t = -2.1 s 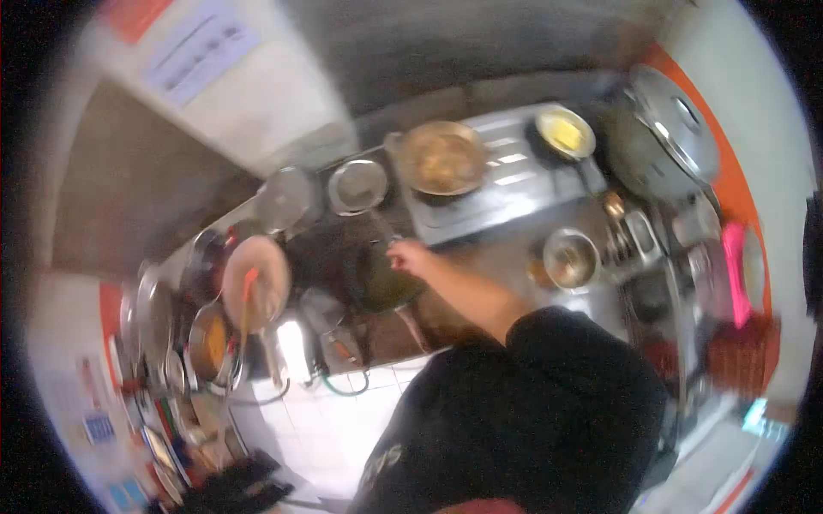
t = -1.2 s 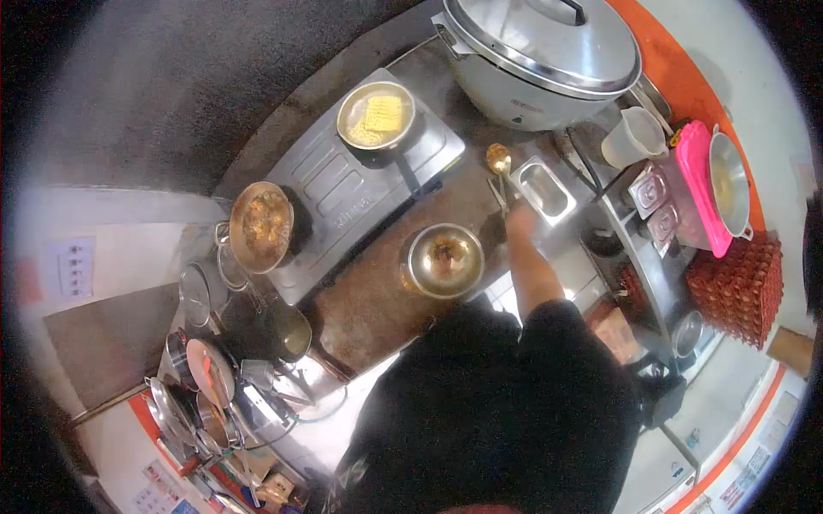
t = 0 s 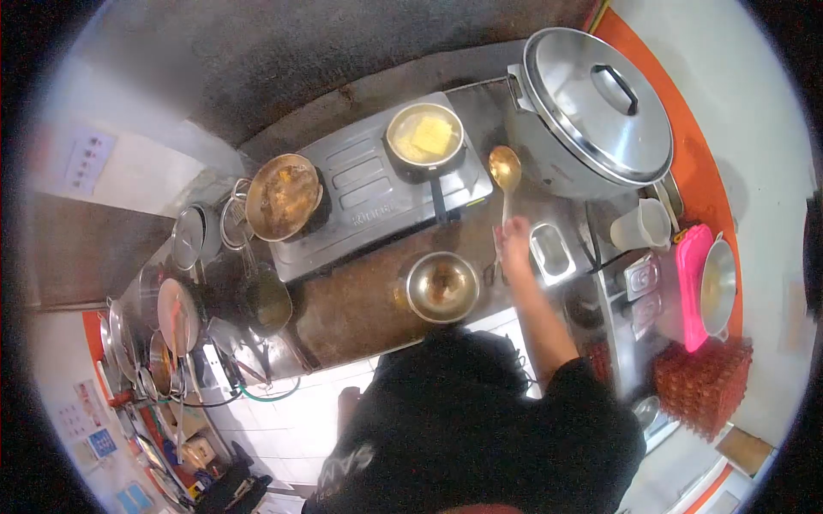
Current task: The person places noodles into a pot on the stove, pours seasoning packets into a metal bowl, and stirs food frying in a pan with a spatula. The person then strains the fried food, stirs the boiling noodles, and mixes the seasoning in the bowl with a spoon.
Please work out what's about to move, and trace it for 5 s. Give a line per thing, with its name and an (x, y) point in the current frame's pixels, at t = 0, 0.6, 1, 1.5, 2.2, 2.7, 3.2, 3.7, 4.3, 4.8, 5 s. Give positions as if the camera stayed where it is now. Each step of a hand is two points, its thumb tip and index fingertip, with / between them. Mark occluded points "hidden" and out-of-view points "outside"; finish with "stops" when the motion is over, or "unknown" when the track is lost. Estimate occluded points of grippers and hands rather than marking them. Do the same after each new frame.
gold serving spoon: (507, 180) (438, 133) (439, 133) (436, 136) (433, 115) (440, 142) (437, 140) (436, 136) (424, 140) (433, 132) (434, 144)
left hand: (363, 395)/(359, 395) (375, 409)/(372, 411) (381, 407)/(379, 407) (378, 407)/(373, 407) (375, 406)/(371, 414) (375, 404)/(372, 408) (371, 401)/(368, 404) (378, 409)/(373, 414) stops
right hand: (508, 222)/(511, 219) (461, 140)/(461, 137) (463, 137)/(463, 133) (463, 138)/(464, 134) (450, 115)/(452, 112) (462, 133)/(469, 128) (460, 140)/(465, 137) (449, 141)/(458, 141) (440, 143)/(445, 138) (446, 149)/(452, 146) (455, 149)/(457, 148)

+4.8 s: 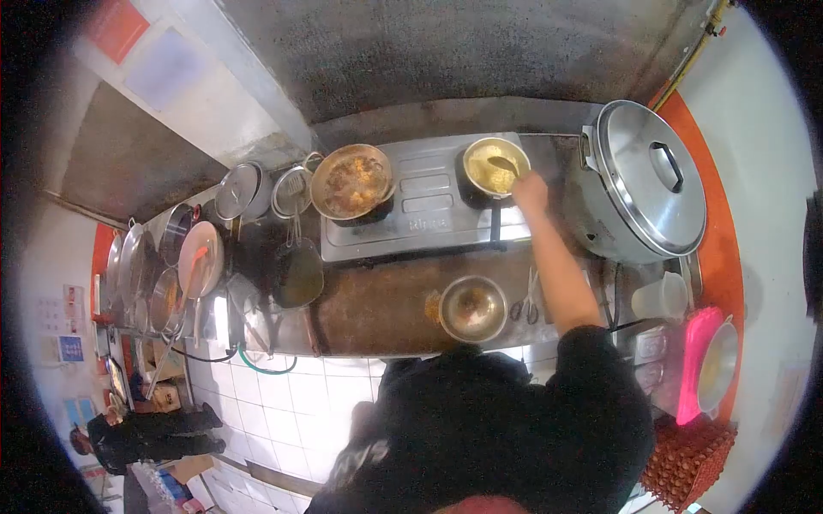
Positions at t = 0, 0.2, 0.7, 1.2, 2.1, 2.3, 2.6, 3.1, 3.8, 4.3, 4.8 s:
gold serving spoon: (507, 166) (504, 176) (499, 184) (503, 176) (510, 170) (504, 174) (506, 177) (516, 156) (497, 182) (513, 157) (502, 170)
right hand: (518, 182)/(522, 182) (524, 185)/(526, 185) (520, 185)/(523, 185) (522, 186)/(524, 185) (529, 168)/(531, 170) (527, 175)/(529, 179) (527, 180)/(528, 180) (531, 173)/(533, 173) (518, 190)/(520, 189) (528, 175)/(530, 176) (517, 185)/(519, 187)

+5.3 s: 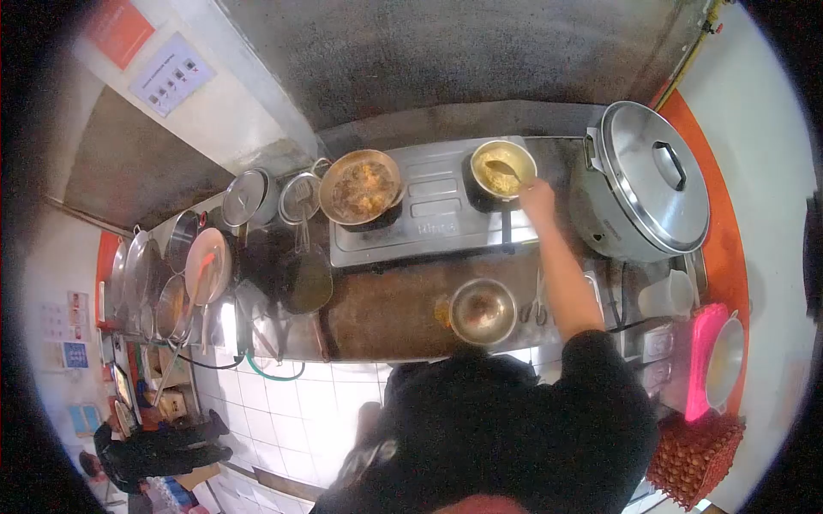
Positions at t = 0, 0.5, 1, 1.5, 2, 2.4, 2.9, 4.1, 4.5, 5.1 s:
gold serving spoon: (507, 171) (506, 176) (551, 220) (531, 298) (529, 268) stops
slotted metal spatula: (304, 218) (304, 218) (304, 218) (304, 218) (304, 218) (304, 218) (290, 223) (353, 215) (345, 201) (360, 182)
left hand: (385, 410)/(380, 412) (386, 409)/(381, 408) (385, 403)/(384, 402) (377, 387)/(378, 387) (375, 440)/(375, 441) (375, 452)/(375, 452) (343, 439)/(344, 438) (380, 286)/(383, 288) (376, 276)/(375, 281) (381, 273)/(376, 277)
right hand: (523, 187)/(524, 187) (523, 193)/(526, 193) (562, 257)/(559, 260) (546, 312)/(539, 320) (490, 309)/(489, 311) (317, 259)/(322, 258) (296, 233)/(297, 236) (376, 218)/(375, 222) (369, 208)/(375, 215) (384, 197)/(390, 195)

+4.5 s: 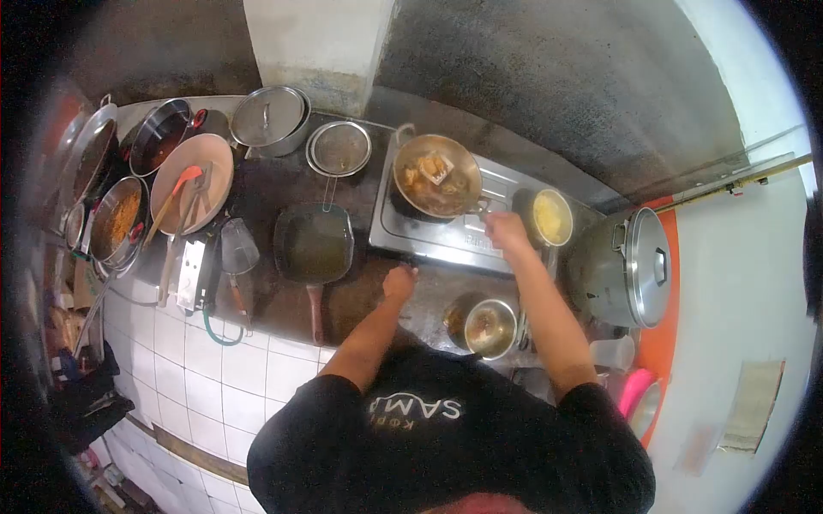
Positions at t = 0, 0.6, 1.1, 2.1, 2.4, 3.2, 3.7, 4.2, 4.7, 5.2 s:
slotted metal spatula: (460, 195) (486, 186) (486, 193) (505, 210) (512, 222) (487, 211) (489, 215) (523, 200) (489, 199) (521, 202)
wire mesh strainer: (339, 148) (339, 148) (340, 149) (457, 150) (444, 160) (448, 176) stops
left hand: (417, 270)/(409, 274) (416, 268)/(407, 269) (326, 200)/(319, 204) (394, 184)/(386, 188) (406, 187)/(394, 188) (419, 209)/(413, 211) (411, 213)/(406, 220) (411, 210)/(413, 224) (412, 213)/(415, 229) (412, 219)/(416, 232)
right hand: (486, 216)/(484, 224) (508, 214)/(508, 213) (511, 216)/(510, 215) (517, 251)/(510, 248) (518, 263)/(513, 259) (488, 232)/(486, 230) (497, 237)/(488, 240) (531, 231)/(523, 231) (498, 216)/(493, 215) (533, 244)/(531, 235)

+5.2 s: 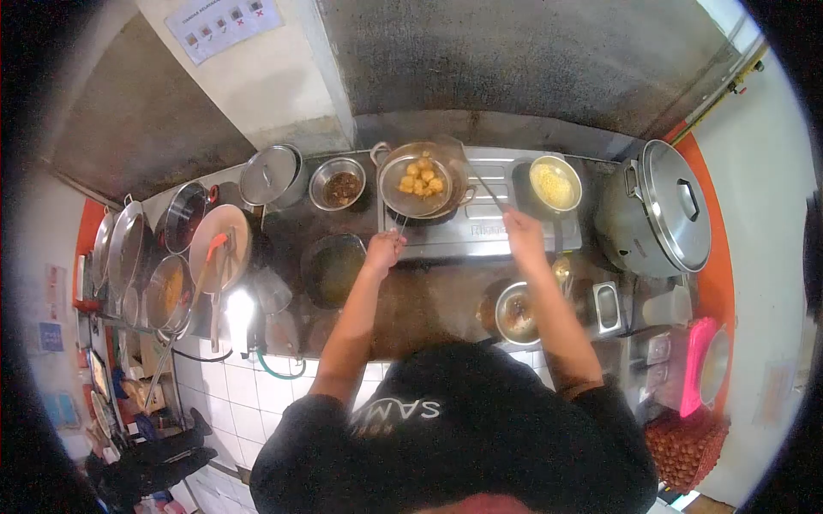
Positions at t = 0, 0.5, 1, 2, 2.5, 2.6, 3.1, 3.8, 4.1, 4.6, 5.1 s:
slotted metal spatula: (480, 180) (497, 166) (488, 178) (481, 185) (454, 201) (450, 204) (388, 226) (352, 202) stops
wire mesh strainer: (417, 181) (418, 173) (416, 175) (382, 155) (327, 186) (333, 185) stops
left hand: (395, 228)/(403, 238) (399, 225)/(409, 237) (399, 227)/(407, 239) (366, 216)/(378, 226) (328, 218)/(340, 224) (332, 219)/(343, 225) (320, 249)/(324, 258) (358, 450)/(355, 449) (361, 454)/(359, 453) (329, 418)/(330, 414) (359, 416)/(357, 413)
right hand: (507, 217)/(507, 208) (528, 222)/(522, 210) (517, 234)/(511, 226) (504, 244)/(500, 233) (478, 246)/(473, 240) (472, 250)/(466, 243) (415, 257)/(407, 256) (349, 215)/(347, 220) (360, 247)/(361, 250) (447, 329)/(445, 330) (563, 315)/(565, 314)

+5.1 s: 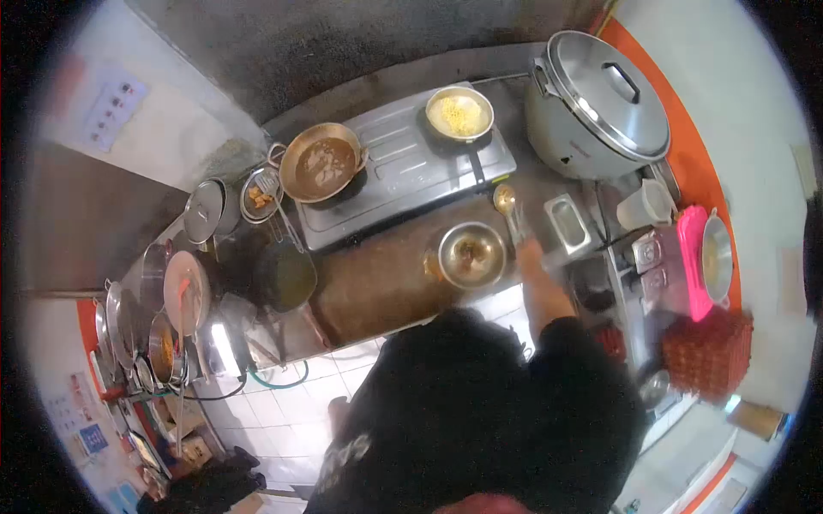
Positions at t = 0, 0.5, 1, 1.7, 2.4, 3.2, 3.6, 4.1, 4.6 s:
gold serving spoon: (507, 206) (506, 205) (506, 204) (527, 185) (473, 118) (463, 121) (475, 109) (468, 114) (470, 118)
left hand: (346, 402)/(344, 401) (383, 410)/(380, 409) (377, 387)/(377, 388) (397, 387)/(394, 385) (398, 397)/(396, 398) (387, 379)/(382, 379) (397, 386)/(392, 388) stops
right hand: (519, 245)/(523, 243) (509, 240)/(514, 238) (511, 241)/(515, 236) (532, 220)/(531, 216) (491, 113)/(493, 114) (488, 125)/(491, 127) (491, 116)/(494, 117) (488, 119)/(490, 123) (490, 124)/(490, 122)

